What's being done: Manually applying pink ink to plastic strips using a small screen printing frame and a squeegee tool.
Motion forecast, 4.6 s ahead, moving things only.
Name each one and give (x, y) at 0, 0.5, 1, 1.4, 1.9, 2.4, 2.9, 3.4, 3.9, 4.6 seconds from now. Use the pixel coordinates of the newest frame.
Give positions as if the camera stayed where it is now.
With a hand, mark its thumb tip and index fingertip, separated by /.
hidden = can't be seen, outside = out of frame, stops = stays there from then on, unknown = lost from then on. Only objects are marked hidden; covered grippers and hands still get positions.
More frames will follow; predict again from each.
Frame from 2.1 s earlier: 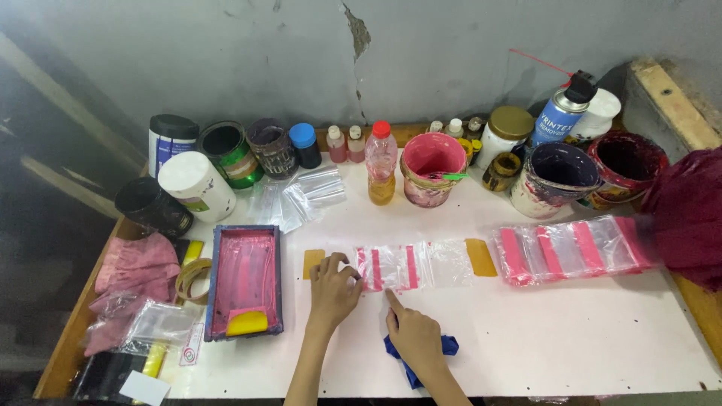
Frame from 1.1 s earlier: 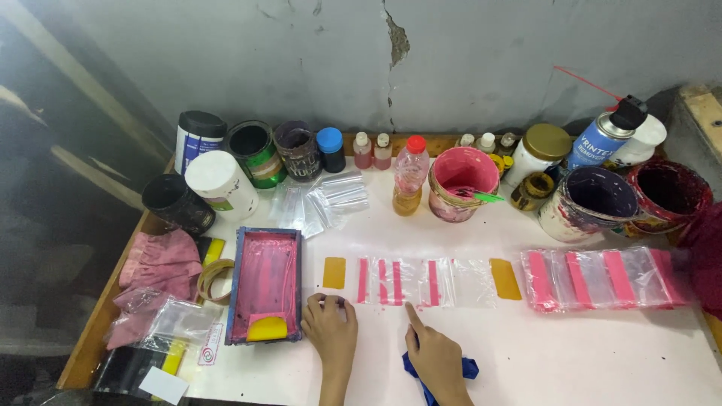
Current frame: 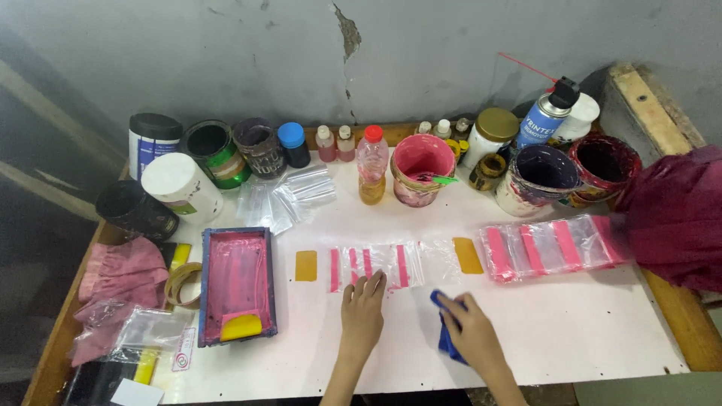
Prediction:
blue cloth: (451, 327) (403, 306) (406, 329) (400, 311) (428, 319) (415, 238) (413, 231) (412, 224) (453, 253) (441, 269)
left hand: (364, 303)/(381, 278) (372, 272)/(381, 268) (370, 275)/(380, 265) (377, 273)/(381, 263) (369, 279)/(383, 262) (378, 306)/(384, 284) (382, 308)/(383, 280) (379, 306)/(382, 285) (387, 298)/(392, 274) (424, 310)/(425, 284)
right hand: (442, 315)/(434, 295) (393, 295)/(392, 277) (391, 309)/(392, 295) (386, 298)/(393, 276) (413, 303)/(398, 283) (397, 254)/(386, 254) (385, 252)/(389, 250) (393, 244)/(391, 246) (438, 248)/(420, 237) (439, 262)/(423, 249)

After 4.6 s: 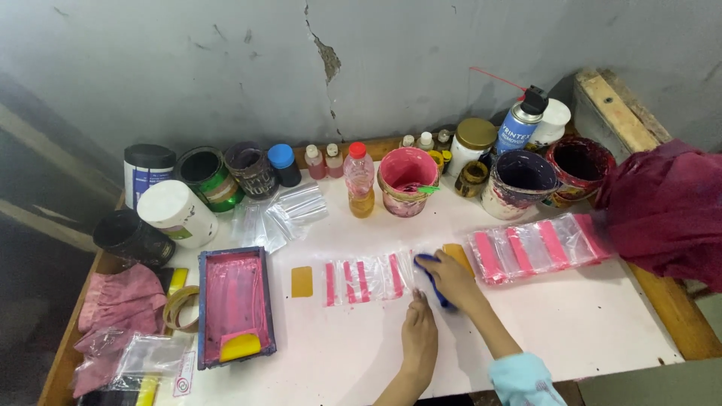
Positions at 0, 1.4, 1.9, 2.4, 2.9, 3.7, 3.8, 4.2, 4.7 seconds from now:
blue cloth: (437, 277) (446, 255) (441, 332) stops
left hand: (423, 320)/(422, 294) (422, 319)/(422, 293) (330, 280)/(334, 273) (329, 261)/(326, 261) (321, 262)/(320, 261) (315, 260)/(316, 261) (316, 260)/(317, 261) (325, 262)/(317, 254) (385, 328)/(373, 295)
right hand: (434, 271)/(417, 259) (438, 260)/(418, 242) (429, 299)/(427, 291) (445, 254)/(450, 254) (454, 247)/(455, 246) (445, 252)/(449, 254) (445, 254)/(449, 255) (447, 258)/(454, 256) (441, 283)/(435, 267)

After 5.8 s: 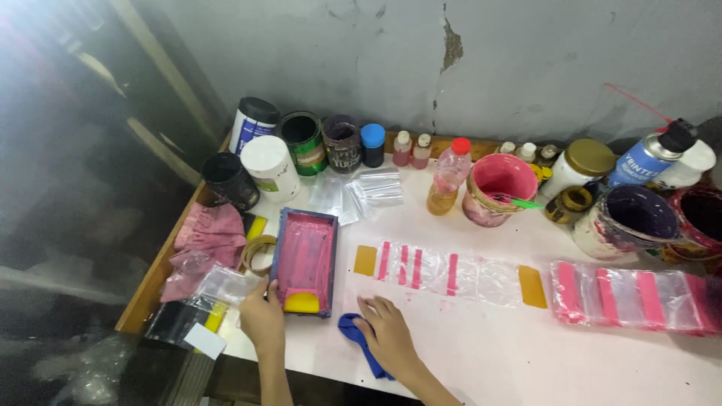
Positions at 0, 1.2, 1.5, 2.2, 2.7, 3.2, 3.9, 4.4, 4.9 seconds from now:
small screen printing frame: (305, 262) (490, 298) (490, 293) (490, 288) (488, 287) (489, 286) (484, 287) (493, 287) (494, 289)
yellow squeegee: (301, 302) (301, 302) (301, 302) (301, 302) (301, 302) (301, 302) (490, 329) (493, 298) (491, 318)
left hand: (273, 284)/(267, 279) (464, 318)/(457, 306) (465, 311)/(465, 305) (465, 307)/(466, 310) (463, 308)/(460, 295) (453, 332)/(475, 261) (453, 320)/(475, 258) (457, 284)/(484, 259) (461, 282)/(483, 263)
right hand: (355, 322)/(358, 299) (536, 342)/(534, 325) (532, 334)/(530, 320) (528, 325)/(530, 312) (523, 323)/(527, 310) (520, 323)/(525, 305) (495, 342)/(495, 324) (499, 299)/(493, 293) (501, 310)/(489, 309)

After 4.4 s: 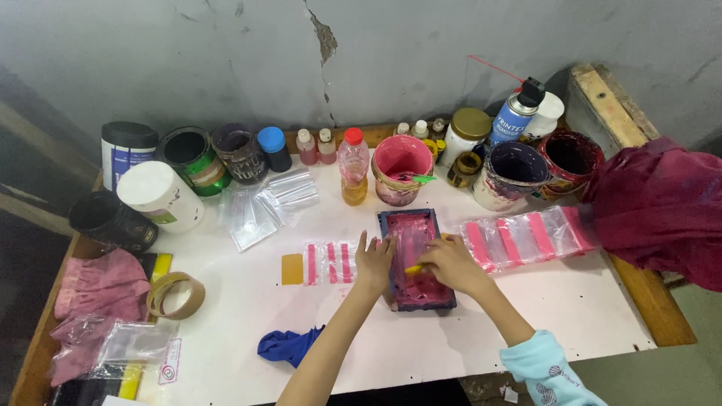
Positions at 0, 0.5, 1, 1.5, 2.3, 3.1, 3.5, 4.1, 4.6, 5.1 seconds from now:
yellow squeegee: (419, 268) (421, 287) (415, 228) (417, 239) (419, 271) (418, 247) (415, 237) (416, 278) (416, 281) (407, 232)
left hand: (379, 266)/(399, 236) (382, 264)/(398, 240) (380, 274)/(400, 240) (378, 285)/(397, 241) (383, 288)/(393, 242) (384, 270)/(395, 243) (386, 271)/(393, 243) (389, 282)/(393, 244) (385, 268)/(394, 244) (383, 273)/(393, 243)
right hand: (423, 268)/(417, 264) (426, 278)/(417, 279) (426, 231)/(414, 230) (426, 238)/(413, 236) (431, 277)/(418, 269) (426, 253)/(417, 242) (420, 241)/(415, 237) (431, 287)/(420, 278) (426, 281)/(418, 275) (417, 235)/(402, 229)

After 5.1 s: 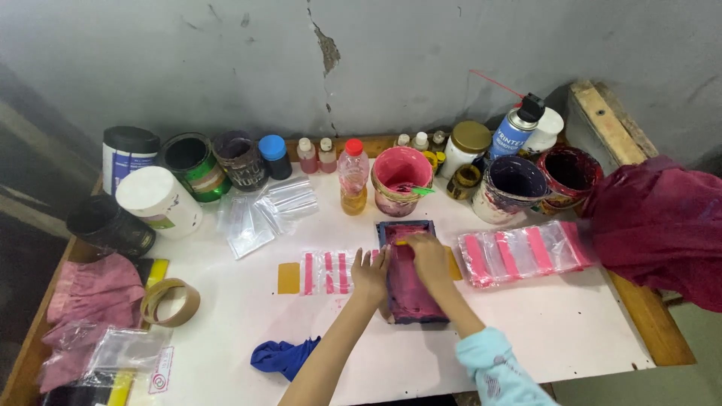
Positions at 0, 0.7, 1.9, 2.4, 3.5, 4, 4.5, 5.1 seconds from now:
yellow squeegee: (406, 242) (415, 253) (412, 284) (408, 231) (415, 259) (418, 254) (415, 297) (407, 267)
left hand: (381, 283)/(392, 253) (385, 279)/(392, 252) (387, 301)/(389, 254) (380, 282)/(393, 252) (383, 276)/(391, 252) (381, 281)/(392, 253) (382, 281)/(395, 255) (378, 286)/(392, 253)
right hand: (416, 246)/(401, 239) (426, 262)/(414, 254) (422, 294)/(410, 280) (419, 234)/(405, 232) (424, 265)/(418, 262) (421, 261)/(415, 256) (431, 296)/(417, 290) (420, 271)/(407, 264)

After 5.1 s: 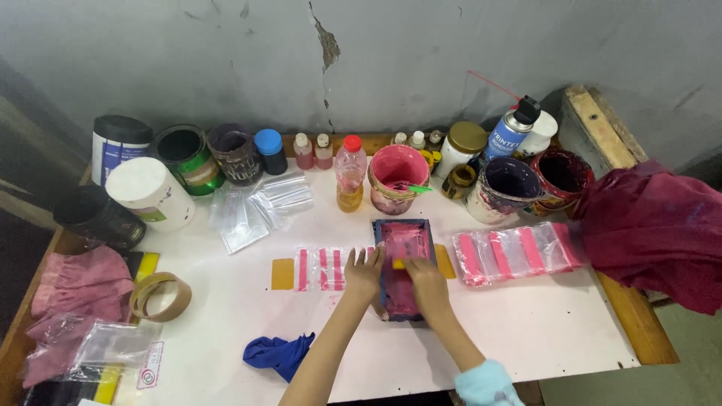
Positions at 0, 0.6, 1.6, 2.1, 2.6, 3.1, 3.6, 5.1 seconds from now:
yellow squeegee: (402, 264) (408, 297) (407, 294) (407, 295) (407, 293) (405, 287) (398, 253) (400, 253)
left hand: (374, 282)/(388, 250) (387, 300)/(386, 261) (384, 295)/(386, 283) (385, 320)/(380, 278) (375, 303)/(376, 286) (377, 291)/(377, 284) (380, 315)/(378, 280) (378, 277)/(385, 283)
right hand: (415, 268)/(402, 261) (424, 310)/(406, 293) (422, 308)/(407, 292) (421, 303)/(405, 293) (417, 305)/(402, 293) (420, 301)/(404, 290) (410, 261)/(394, 250) (413, 258)/(398, 252)

